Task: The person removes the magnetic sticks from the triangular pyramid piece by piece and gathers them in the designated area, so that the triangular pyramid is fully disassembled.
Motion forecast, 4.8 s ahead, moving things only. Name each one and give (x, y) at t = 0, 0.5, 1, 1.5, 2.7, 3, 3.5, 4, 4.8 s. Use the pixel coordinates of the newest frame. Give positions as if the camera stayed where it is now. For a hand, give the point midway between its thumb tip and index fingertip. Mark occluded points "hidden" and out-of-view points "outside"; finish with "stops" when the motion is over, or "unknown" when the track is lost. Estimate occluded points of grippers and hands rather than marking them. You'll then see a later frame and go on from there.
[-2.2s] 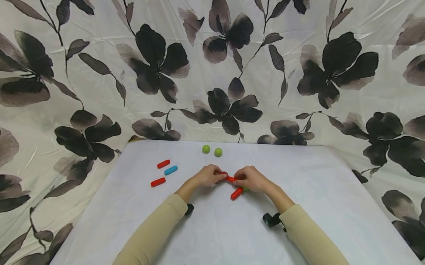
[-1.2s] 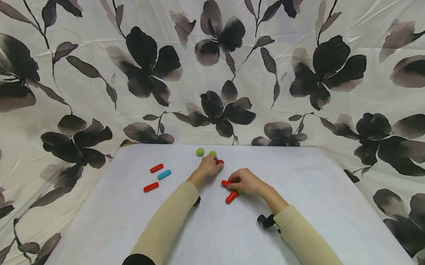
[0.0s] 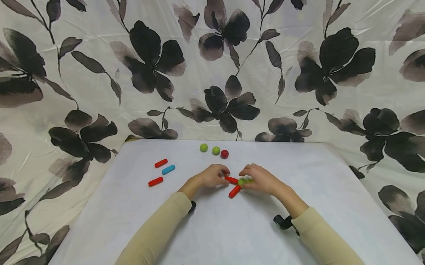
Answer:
red magnetic stick: (232, 180) (233, 178) (232, 178) (217, 174) (149, 173) (147, 174) (144, 174) stops
left hand: (223, 178) (225, 179) (223, 178) (209, 174) (140, 174) (138, 177) (138, 171) (186, 178) (223, 184)

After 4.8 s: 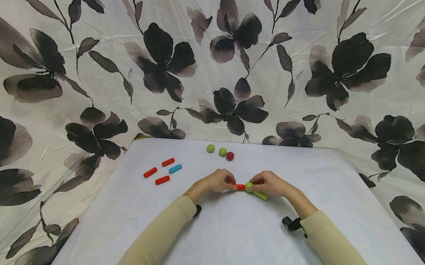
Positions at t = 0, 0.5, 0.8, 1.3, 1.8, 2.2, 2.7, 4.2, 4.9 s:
red magnetic stick: (239, 188) (236, 185) (229, 182) (191, 169) (148, 162) stops
lime green magnetic stick: (260, 195) (260, 195) (261, 196) (260, 197) (259, 198) (256, 200) (250, 200) (240, 188) (236, 186)
left hand: (229, 186) (228, 185) (221, 183) (183, 170) (143, 163) (142, 165) (145, 161) (231, 190) (228, 189)

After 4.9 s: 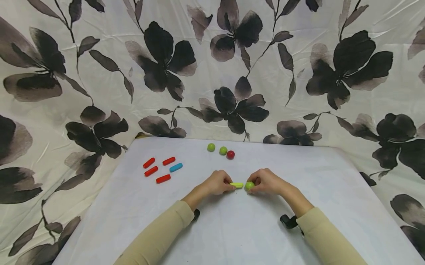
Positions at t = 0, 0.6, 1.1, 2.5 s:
lime green magnetic stick: (236, 185) (216, 179) (162, 172) (148, 182)
left hand: (228, 188) (207, 181) (156, 175) (140, 186)

